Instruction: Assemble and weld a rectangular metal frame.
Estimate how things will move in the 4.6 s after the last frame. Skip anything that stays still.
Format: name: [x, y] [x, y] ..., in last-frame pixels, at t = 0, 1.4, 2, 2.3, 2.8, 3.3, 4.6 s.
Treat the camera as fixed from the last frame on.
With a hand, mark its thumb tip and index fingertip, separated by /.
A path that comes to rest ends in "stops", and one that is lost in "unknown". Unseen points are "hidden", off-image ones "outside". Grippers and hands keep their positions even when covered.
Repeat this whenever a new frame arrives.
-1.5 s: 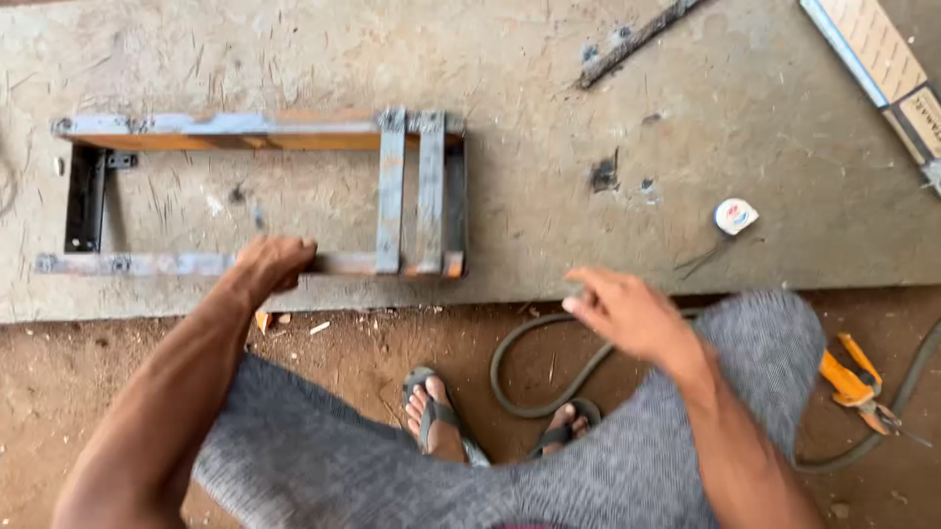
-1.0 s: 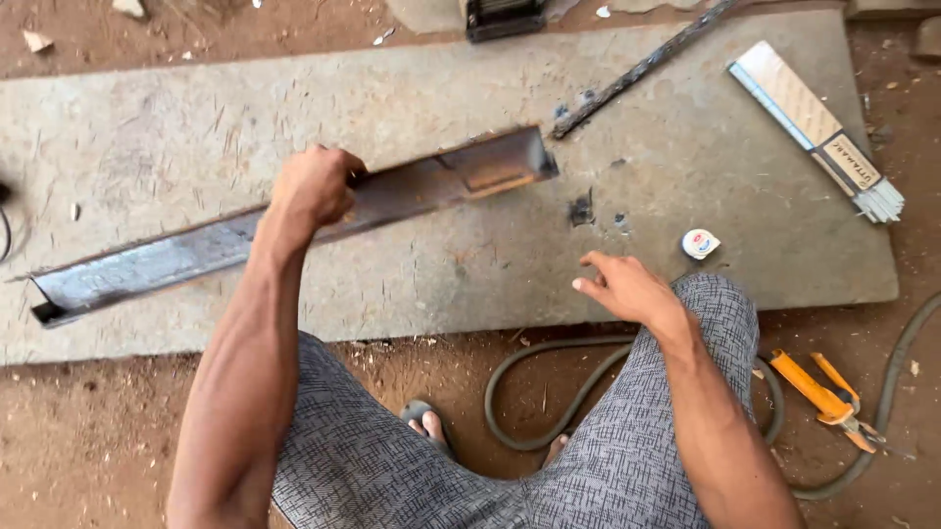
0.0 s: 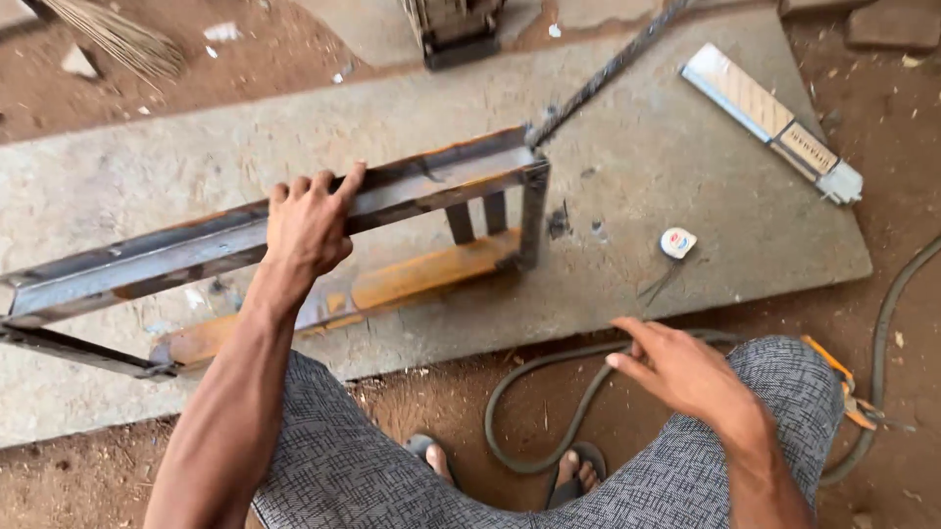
rectangular steel frame: [287, 250] [338, 256] [344, 261] [348, 253] [350, 249] [383, 229] [374, 224]
long spattered metal rod: [625, 59] [625, 59] outside outside outside [655, 46] [655, 46]
left hand: [332, 236]/[357, 164] [398, 184]/[398, 180] [401, 187]/[419, 161] [399, 183]/[420, 161] [404, 180]/[420, 159] [387, 177]/[400, 146] [222, 204]/[188, 160]
right hand: [613, 360]/[619, 323] [617, 319]/[629, 298] [562, 120]/[572, 134] [575, 122]/[586, 137] [558, 150]/[569, 163] [625, 203]/[640, 212] [828, 363]/[808, 378]

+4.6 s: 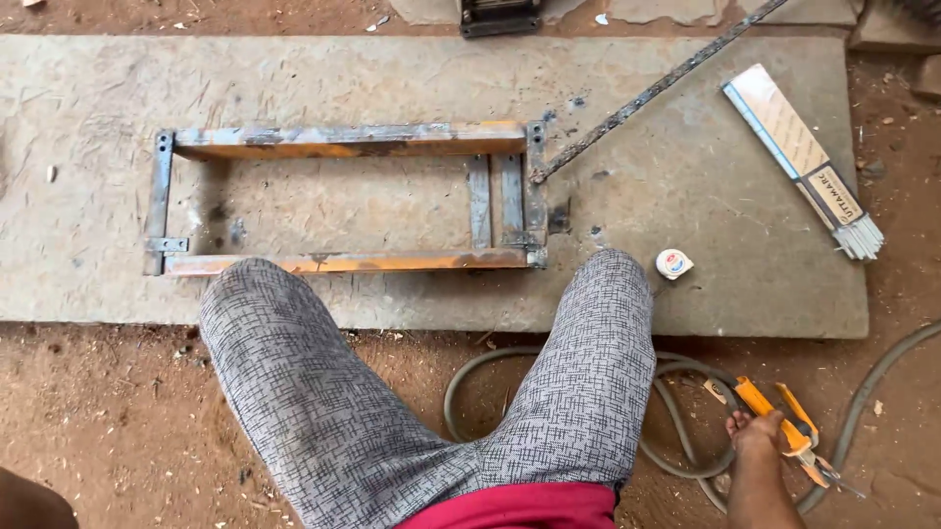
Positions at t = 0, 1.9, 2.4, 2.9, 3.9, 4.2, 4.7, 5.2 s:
rectangular steel frame: [348, 200] [348, 200] [348, 200] [348, 200] [334, 147] [342, 139] [335, 149] [329, 151]
orange electrode holder with cable: [785, 426] [773, 416] [840, 374] [808, 339] [549, 260] [553, 257] [549, 279] [535, 258]
right hand: [781, 411]/[759, 420] [772, 392]/[760, 396] [859, 392]/[826, 358] [765, 340]/[796, 314] [552, 297]/[588, 233] [549, 294]/[598, 237] [533, 301]/[596, 261] [525, 290]/[573, 242]

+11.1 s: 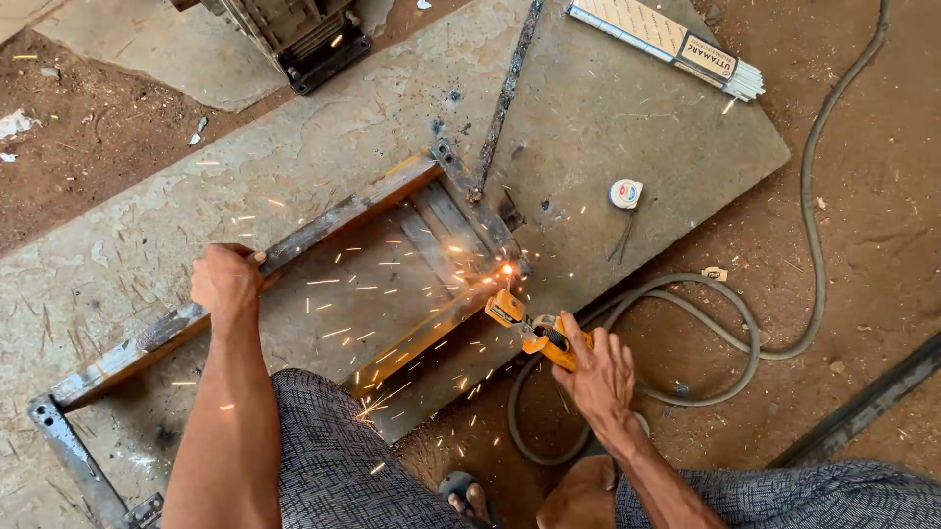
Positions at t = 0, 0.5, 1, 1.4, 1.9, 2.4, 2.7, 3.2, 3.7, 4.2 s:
orange electrode holder with cable: [538, 334] [540, 337] [538, 338] [540, 339] [540, 338] [542, 340] [542, 339] [541, 338] [544, 338] [584, 301]
right hand: [557, 368]/[567, 314] [558, 373]/[566, 316] [559, 374]/[566, 315] [560, 373]/[567, 316] [559, 372]/[568, 316] [561, 373]/[568, 315] [562, 372]/[570, 313] [561, 372]/[571, 315] [564, 373]/[573, 314] [596, 344]/[627, 276]

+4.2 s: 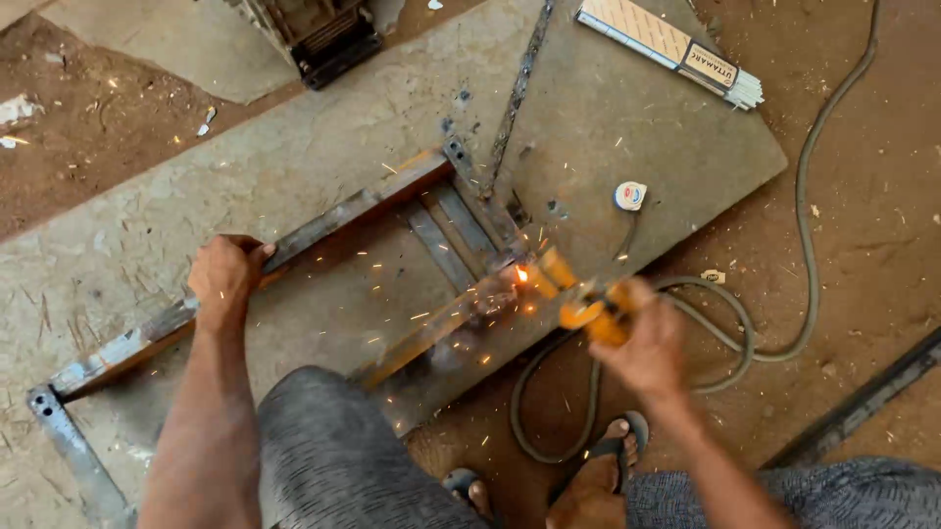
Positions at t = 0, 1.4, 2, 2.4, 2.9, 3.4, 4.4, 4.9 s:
orange electrode holder with cable: [582, 303] [488, 136] stops
right hand: [593, 345]/[626, 279] [495, 160]/[488, 93] [497, 168]/[489, 103] [496, 168]/[490, 100] [501, 167]/[488, 97] [492, 169]/[484, 101] [496, 166]/[485, 97] [494, 166]/[484, 105]

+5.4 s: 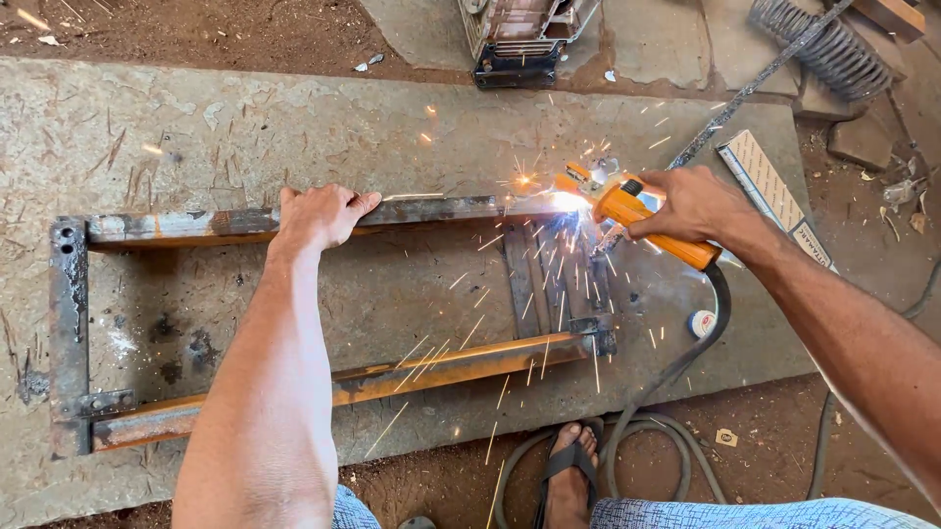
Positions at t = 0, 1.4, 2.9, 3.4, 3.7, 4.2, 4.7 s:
orange electrode holder with cable: [635, 215] [656, 222] [648, 231] stops
left hand: [377, 199]/[353, 222] [359, 184]/[340, 208] [347, 198]/[339, 207] stops
right hand: [632, 237]/[645, 179] [660, 236]/[668, 208] [648, 248]/[651, 217] [651, 245]/[648, 214] [650, 245]/[652, 217] stops

